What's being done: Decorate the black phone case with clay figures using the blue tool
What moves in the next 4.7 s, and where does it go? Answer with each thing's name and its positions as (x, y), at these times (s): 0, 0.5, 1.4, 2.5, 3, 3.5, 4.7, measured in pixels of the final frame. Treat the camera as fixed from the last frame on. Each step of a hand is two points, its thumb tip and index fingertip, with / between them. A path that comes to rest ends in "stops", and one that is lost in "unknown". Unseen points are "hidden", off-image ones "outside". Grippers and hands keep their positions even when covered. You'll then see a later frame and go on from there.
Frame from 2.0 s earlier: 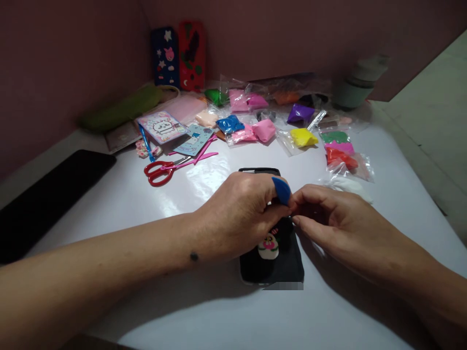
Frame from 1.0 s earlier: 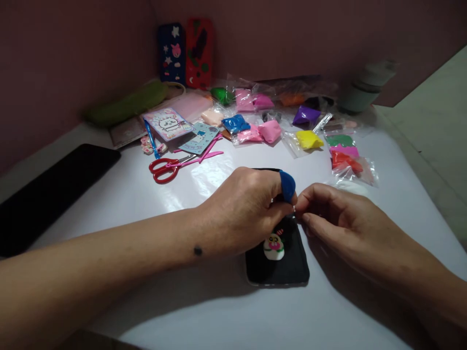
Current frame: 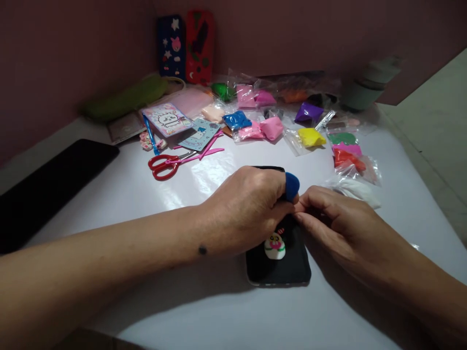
blue plastic sculpting tool: (291, 188) (291, 187) (276, 159) (221, 136) (222, 138) (223, 141) (220, 141)
left hand: (287, 204)/(292, 208) (285, 203)/(290, 207) (284, 184)/(293, 189) (244, 160)/(243, 161) (246, 164)/(245, 165) (245, 166)/(245, 167) (240, 166)/(229, 176)
right hand: (300, 210)/(303, 224) (303, 206)/(307, 221) (322, 188)/(323, 189) (315, 186)/(320, 189) (315, 183)/(322, 186) (317, 177)/(323, 195) (314, 187)/(319, 187)

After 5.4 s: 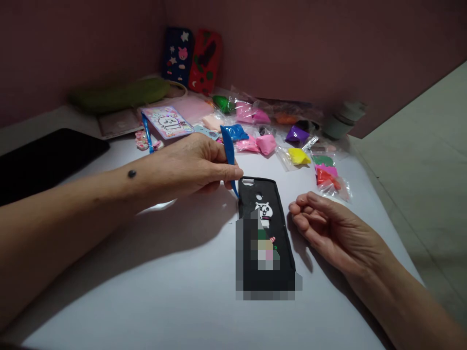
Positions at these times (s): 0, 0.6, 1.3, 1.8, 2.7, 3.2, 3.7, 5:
blue plastic sculpting tool: (231, 157) (231, 157) (231, 157) (254, 174) (260, 190) (260, 191) (258, 188) (260, 187)
left hand: (241, 174)/(221, 187) (242, 175)/(222, 189) (243, 174)/(224, 189) (281, 198)/(284, 202) (285, 216)/(293, 220) (282, 218)/(292, 225) (282, 215)/(290, 218) (274, 208)/(272, 214)
right hand: (305, 198)/(304, 202) (307, 197)/(307, 206) (304, 197)/(303, 205) (312, 199)/(294, 220) (305, 205)/(283, 232) (303, 206)/(282, 232) (312, 199)/(294, 216) (300, 197)/(290, 212)

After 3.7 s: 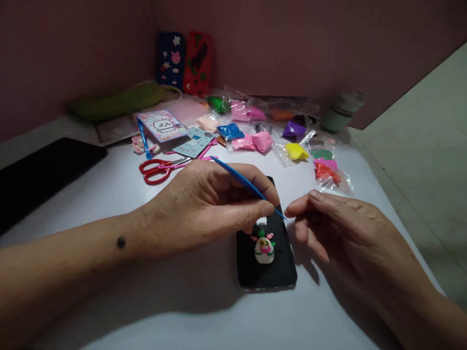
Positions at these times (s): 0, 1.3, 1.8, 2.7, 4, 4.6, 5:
blue plastic sculpting tool: (248, 185) (253, 184) (254, 184) (253, 184) (253, 186) (257, 196) (258, 198)
left hand: (274, 210)/(281, 213) (268, 204)/(267, 211) (270, 206)/(268, 213) (269, 204)/(267, 211) (265, 204)/(264, 211) (267, 211)/(272, 217) (267, 209)/(272, 214)
right hand: (306, 194)/(289, 212) (295, 192)/(286, 208) stops

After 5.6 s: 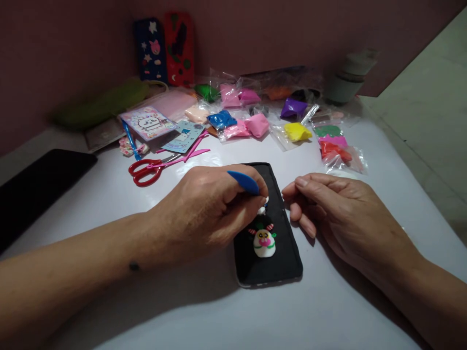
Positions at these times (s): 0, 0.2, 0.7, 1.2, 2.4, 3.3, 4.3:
blue plastic sculpting tool: (248, 184) (249, 185) (239, 161) (221, 162) (222, 170) (220, 166) (225, 155)
black phone case with clay figures: (266, 223) (266, 223) (266, 223) (266, 223) (274, 226) (287, 229) (273, 234)
left hand: (257, 197)/(263, 201) (256, 197)/(264, 203) (256, 182)/(253, 196) (231, 171)/(225, 194) (239, 172)/(236, 198) (217, 208)/(222, 219) (228, 191)/(223, 198)
right hand: (293, 178)/(284, 197) (294, 179)/(284, 197) (294, 177)/(284, 197) (290, 183)/(283, 197) (297, 173)/(289, 177) (300, 179)/(291, 170) (440, 147)/(413, 129)

